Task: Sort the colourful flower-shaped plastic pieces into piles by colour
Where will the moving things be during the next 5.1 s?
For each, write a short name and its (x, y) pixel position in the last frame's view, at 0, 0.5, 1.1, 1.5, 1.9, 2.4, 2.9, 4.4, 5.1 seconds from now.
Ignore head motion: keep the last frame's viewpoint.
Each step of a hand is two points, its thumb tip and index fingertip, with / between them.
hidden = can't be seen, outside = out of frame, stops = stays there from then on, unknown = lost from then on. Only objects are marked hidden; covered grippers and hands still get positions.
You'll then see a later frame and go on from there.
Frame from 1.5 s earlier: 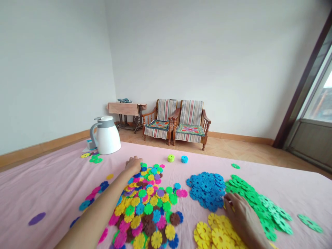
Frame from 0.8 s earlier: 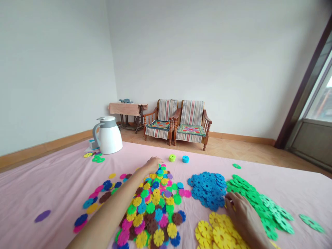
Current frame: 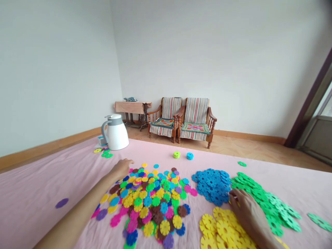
pile of mixed-colour flower pieces: (150, 203) (152, 203) (153, 202) (153, 202) (154, 204) (153, 210) (145, 202) (149, 202) (149, 202)
pile of yellow flower pieces: (225, 230) (225, 230) (225, 230) (225, 230) (225, 230) (225, 230) (254, 244) outside outside
pile of green flower pieces: (264, 199) (264, 199) (264, 199) (264, 199) (264, 199) (264, 199) (264, 199) (264, 199) (254, 193)
left hand: (128, 168)/(134, 163) (136, 174)/(143, 174) (149, 167)/(156, 169) (156, 171)/(163, 174) (179, 172)/(181, 170) (192, 186)/(192, 183) (195, 196)/(195, 191) unknown
right hand: (229, 195)/(229, 199) (229, 195)/(229, 198) (229, 194)/(229, 199) (229, 194)/(229, 199) (229, 194)/(229, 199) (230, 191)/(229, 192) (196, 234)/(195, 222) (244, 226)/(243, 229) (271, 214)/(270, 203)

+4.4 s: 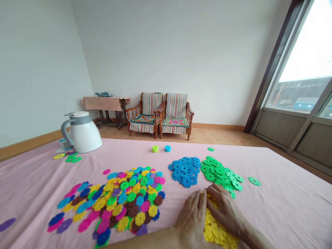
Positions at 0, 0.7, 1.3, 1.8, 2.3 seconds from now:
pile of yellow flower pieces: (217, 225) (226, 218) (225, 215) stops
pile of green flower pieces: (221, 175) (216, 172) (222, 171) (224, 170) (221, 168)
right hand: (206, 199)/(205, 201) (227, 185)/(227, 177) (204, 173)/(201, 167) (210, 166)/(209, 162) (216, 173)/(214, 172)

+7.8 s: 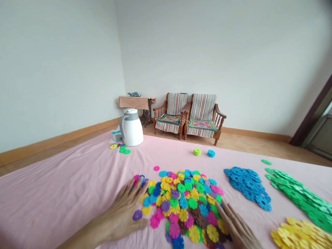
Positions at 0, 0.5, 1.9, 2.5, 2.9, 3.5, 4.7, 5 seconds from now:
pile of mixed-colour flower pieces: (186, 203) (177, 200) (178, 205) stops
pink flower piece: (157, 168) (157, 168) hidden (148, 175) (154, 179) (158, 164) (160, 160) (160, 160)
left hand: (145, 223)/(148, 185) (167, 221)/(169, 185) (152, 180)/(161, 178) (148, 180)/(150, 176) (154, 179)/(156, 178) (158, 164)/(158, 162) (175, 174)/(178, 173) (174, 175)/(174, 170)
right hand: (216, 243)/(219, 206) (190, 219)/(186, 194) (200, 178)/(198, 183) stops

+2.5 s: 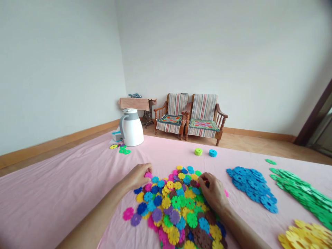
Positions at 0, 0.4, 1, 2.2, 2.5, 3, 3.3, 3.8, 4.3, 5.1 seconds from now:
pink flower piece: (148, 175) (154, 179) (159, 164) (161, 160) stops
pink flower piece: (175, 173) (175, 173) (175, 173) (176, 171) (174, 171) (161, 158) stops
pink flower piece: (171, 178) (171, 178) (171, 178) (171, 178) (171, 178) (171, 178) (172, 176) (165, 163) (163, 162) (161, 160)
left hand: (148, 180)/(151, 176) (154, 179)/(156, 178) (158, 164)/(158, 162) (176, 174)/(178, 173) (174, 175)/(174, 171) (164, 162)/(164, 161) (173, 182)/(174, 176) (164, 162)/(165, 161) (165, 170)/(166, 168) (171, 193)/(171, 182)

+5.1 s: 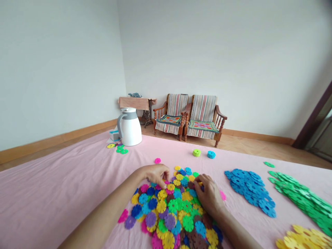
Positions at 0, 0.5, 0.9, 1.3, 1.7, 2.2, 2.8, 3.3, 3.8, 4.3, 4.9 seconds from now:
pink flower piece: (167, 183) (166, 174) (158, 162) stops
pink flower piece: hidden (157, 187) (157, 187) (158, 186) (156, 185) (156, 173) (157, 166) (158, 162) stops
pink flower piece: (169, 192) (169, 192) (169, 192) (169, 192) (169, 192) (169, 192) (169, 192) (170, 193) (156, 163) stops
left hand: (168, 194)/(168, 183) (166, 174)/(166, 171) (157, 160)/(157, 159) (156, 195)/(160, 185) (155, 193)/(156, 182) (157, 173)/(154, 170) (163, 174)/(163, 172) (170, 201)/(173, 194) (156, 163)/(156, 164) (151, 182)/(149, 180) (145, 189)/(146, 184)

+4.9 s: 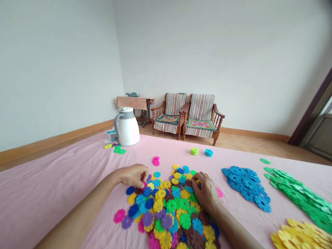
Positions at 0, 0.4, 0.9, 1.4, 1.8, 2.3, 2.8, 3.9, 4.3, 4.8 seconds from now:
pink flower piece: (144, 185) (155, 163) stops
pink flower piece: (219, 192) (219, 192) (217, 191) (215, 190) (209, 187) (169, 170) (162, 164) stops
pink flower piece: hidden hidden hidden (200, 177) (200, 177) (200, 177) hidden (164, 158) (158, 158) (158, 158)
left hand: (143, 189)/(144, 184) (152, 162)/(151, 160) (162, 169)/(163, 171) (164, 175)/(164, 178) (159, 172)/(161, 174) (151, 167)/(156, 165) stops
right hand: (195, 181)/(193, 183) (195, 181)/(193, 184) (199, 177)/(195, 176) (219, 191)/(218, 190) (211, 182)/(210, 184) (173, 169)/(171, 168) (190, 166)/(187, 166) (175, 160)/(173, 160) (197, 168)/(195, 169) (208, 184)/(205, 178)

